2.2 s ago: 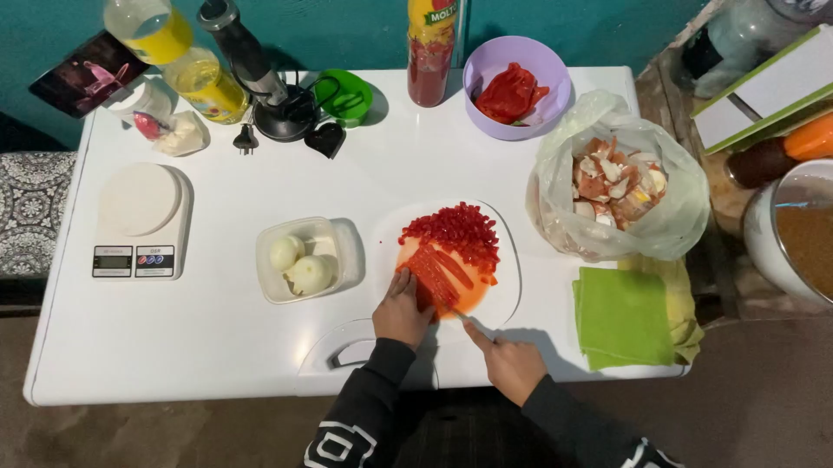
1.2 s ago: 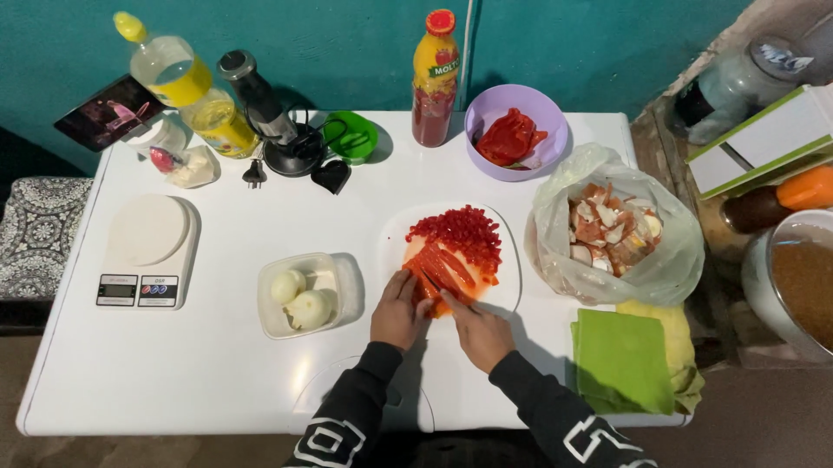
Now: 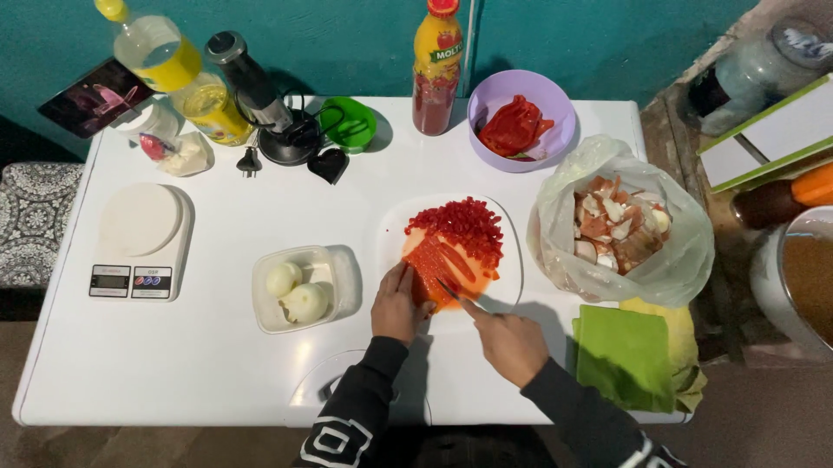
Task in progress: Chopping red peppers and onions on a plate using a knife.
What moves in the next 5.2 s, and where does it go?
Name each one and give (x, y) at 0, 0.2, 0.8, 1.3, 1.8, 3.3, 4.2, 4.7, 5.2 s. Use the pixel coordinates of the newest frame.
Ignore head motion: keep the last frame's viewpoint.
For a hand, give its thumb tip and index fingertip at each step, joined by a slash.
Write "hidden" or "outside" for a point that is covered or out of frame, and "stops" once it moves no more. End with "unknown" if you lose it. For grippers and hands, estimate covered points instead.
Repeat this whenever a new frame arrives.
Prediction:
kitchen knife with blue handle: (467, 303) (433, 284) (460, 315) (437, 286) (451, 306) (436, 292) (441, 295) (436, 299) (456, 323)
left hand: (433, 305)/(407, 266) (432, 303)/(408, 270) (432, 309)/(409, 269) (425, 300)/(410, 275) (421, 304)/(412, 276) (416, 299)/(413, 280) (425, 306)/(415, 283) stops
right hand: (480, 326)/(463, 295) (447, 307)/(433, 279) (480, 348)/(457, 311) (453, 311)/(439, 282) (471, 335)/(451, 301) (453, 318)/(436, 285) (454, 319)/(443, 291) (450, 327)/(432, 292) (479, 355)/(455, 320)

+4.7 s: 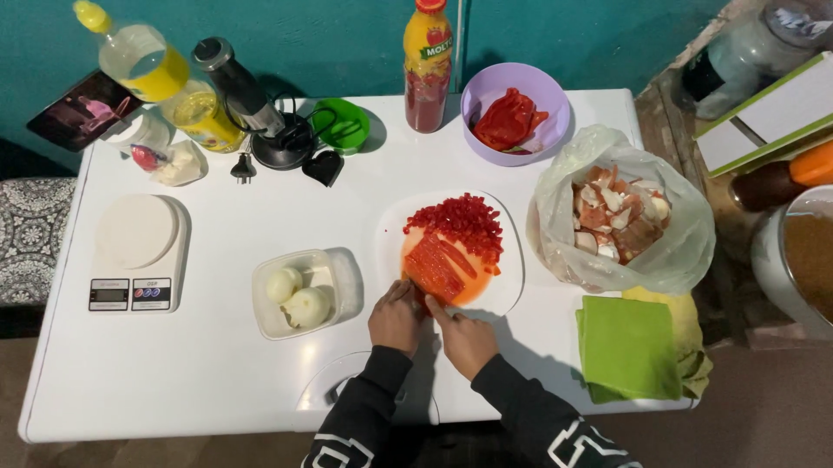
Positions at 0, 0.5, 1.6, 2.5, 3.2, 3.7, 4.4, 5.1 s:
kitchen knife with blue handle: (435, 300) (456, 325) (422, 290) (440, 311) (476, 325) (485, 326) (499, 315) (498, 312)
red pepper piece in strips: (432, 272) (434, 273) (435, 272) (435, 272) (437, 273) (453, 278) (449, 263) (452, 264)
left hand: (421, 306)/(410, 286) (424, 311)/(412, 289) (423, 312)/(413, 299) (423, 305)/(410, 288) (417, 305)/(409, 289) (435, 290)/(473, 254) (447, 275)/(438, 253) (436, 280)/(439, 247)
right hand: (450, 328)/(431, 294) (481, 356)/(455, 321) (440, 319)/(427, 289) (461, 345)/(442, 306) (503, 352)/(479, 323) (494, 353)/(481, 323) (506, 337)/(499, 307) (502, 337)/(500, 306)

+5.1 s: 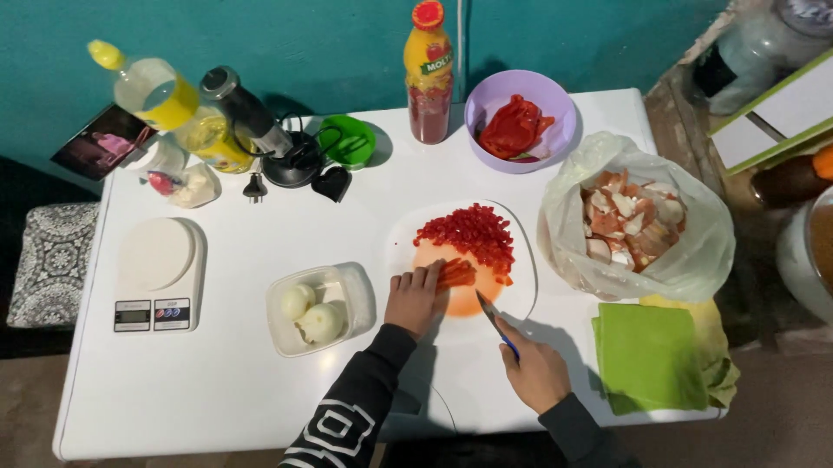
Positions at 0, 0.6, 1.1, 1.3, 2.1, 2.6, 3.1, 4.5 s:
kitchen knife with blue handle: (497, 322) (485, 306) (479, 292) (481, 288) (471, 284) (478, 284) (468, 287) (482, 279)
left hand: (435, 291)/(437, 258) (452, 283)/(448, 260) (458, 283)/(450, 265) (454, 281)/(450, 265) (453, 280)/(450, 276) stops
right hand: (502, 347)/(499, 316) (490, 341)/(490, 302) (487, 324)/(482, 292) (490, 318)/(486, 287) (490, 318)/(476, 283) (491, 313)/(479, 281) (486, 322)/(474, 287) (492, 306)/(481, 275)

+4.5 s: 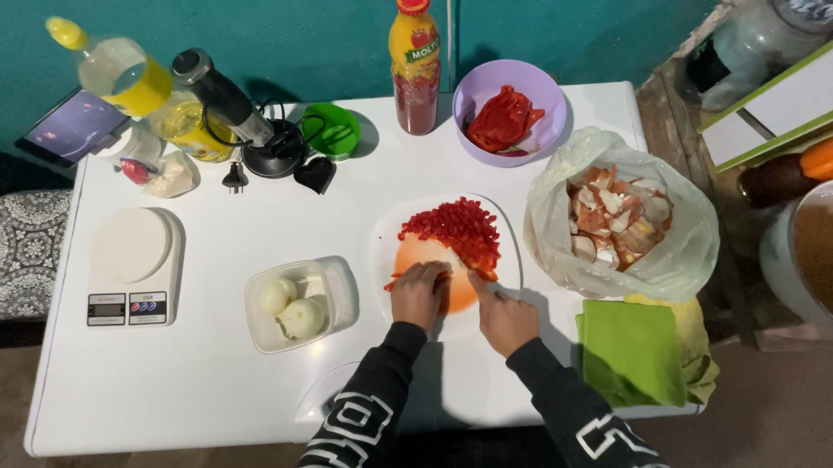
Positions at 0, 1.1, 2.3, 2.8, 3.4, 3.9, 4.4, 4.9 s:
kitchen knife with blue handle: (475, 276) (467, 298) (442, 281) (467, 302) (454, 300) (437, 286) (461, 312) (450, 295)
red pepper piece in strips: (440, 278) (436, 276) (430, 280) (428, 282) (421, 286) (425, 286) (423, 284) (419, 290)
left hand: (444, 279)/(443, 269) (439, 283)/(437, 277) (435, 285)/(431, 281) (435, 284)/(431, 282) (430, 287)/(423, 283) (428, 291)/(423, 282) (428, 291)/(421, 285) (426, 297)/(418, 288)
right hand: (485, 302)/(474, 271) (487, 332)/(470, 295) (470, 315)/(451, 283) (493, 337)/(472, 298) (469, 327)/(456, 295) (462, 320)/(446, 287) (482, 342)/(461, 307) (469, 328)/(456, 296)

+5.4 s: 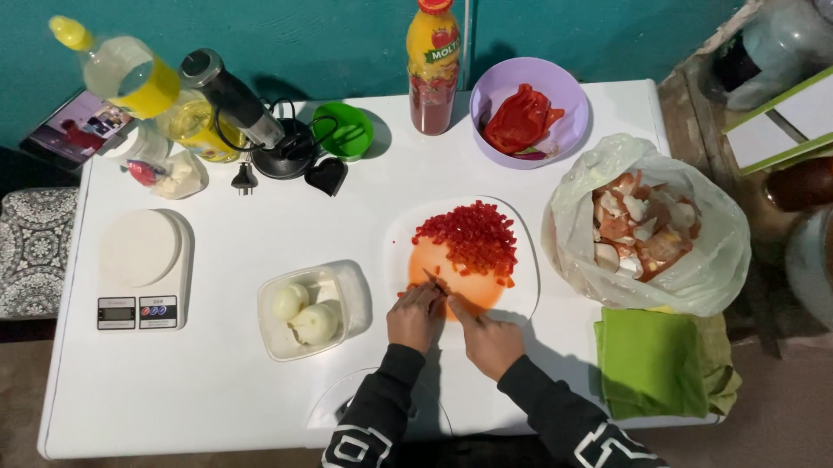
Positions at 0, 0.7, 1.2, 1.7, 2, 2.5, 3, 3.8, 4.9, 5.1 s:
kitchen knife with blue handle: (446, 292) (474, 316) (473, 263) (473, 289) (470, 298) (453, 281) (445, 273) (471, 303) (448, 279) (447, 279)
red pepper piece in strips: (433, 291) (434, 290) (427, 273) (430, 271) (436, 272) stops
left hand: (437, 299)/(433, 293) (438, 296)/(434, 292) (436, 288)/(436, 281) (441, 280)/(435, 270) (447, 285)/(435, 273) (440, 280)/(436, 276) (435, 279)/(432, 271) stops
right hand: (472, 328)/(454, 296) (498, 350)/(475, 312) (496, 289)/(479, 261) (488, 319)/(479, 284) (481, 325)/(471, 295) (474, 308)/(459, 279) (467, 306)/(450, 273) (490, 338)/(473, 302) (469, 304)/(451, 277) (469, 307)/(451, 277)

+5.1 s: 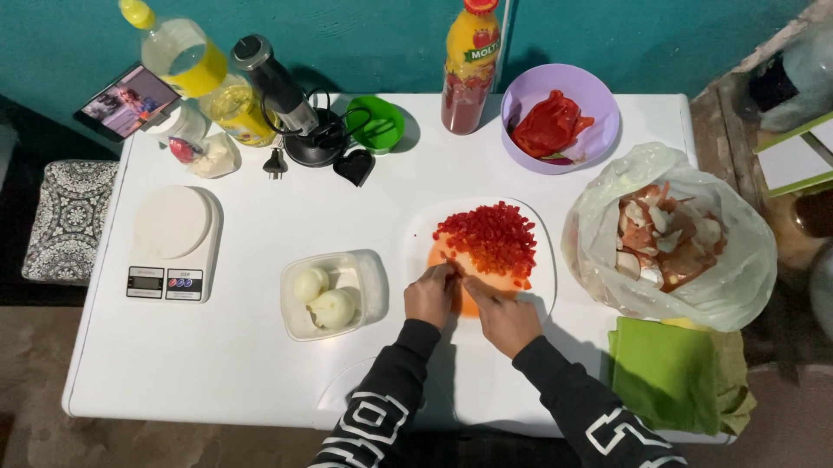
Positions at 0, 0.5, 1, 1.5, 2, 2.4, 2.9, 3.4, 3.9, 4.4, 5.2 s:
kitchen knife with blue handle: (465, 277) (461, 275) (456, 271) (481, 295) (486, 287) (473, 293) (457, 276) (480, 293) (469, 292) (451, 277) (475, 280)
right hand: (485, 305)/(469, 275) (483, 306)/(469, 275) (477, 306)/(466, 275) (502, 329)/(485, 296) (506, 316)/(494, 289) (491, 321)/(478, 290) (484, 312)/(466, 281) (504, 322)/(485, 292) (485, 320)/(475, 292) (477, 309)/(459, 282) (498, 308)/(484, 281)

